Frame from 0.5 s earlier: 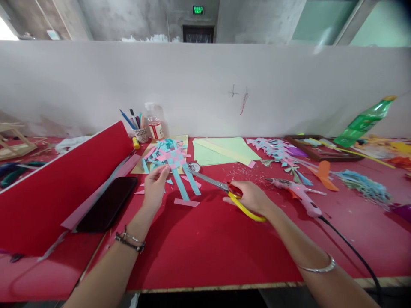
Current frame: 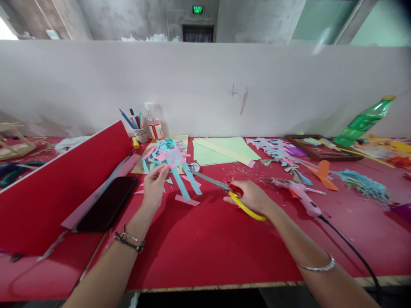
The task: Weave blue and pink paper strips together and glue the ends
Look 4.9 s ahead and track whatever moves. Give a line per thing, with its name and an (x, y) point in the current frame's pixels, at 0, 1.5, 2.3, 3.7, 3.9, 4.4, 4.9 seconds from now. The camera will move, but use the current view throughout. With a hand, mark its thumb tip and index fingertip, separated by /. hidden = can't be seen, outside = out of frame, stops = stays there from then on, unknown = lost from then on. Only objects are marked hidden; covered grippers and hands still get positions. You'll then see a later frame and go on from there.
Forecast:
left hand: (167, 167)/(168, 166) (173, 169)/(175, 167) (174, 169)/(175, 168) (174, 170)/(175, 170) (174, 170)/(176, 170) stops

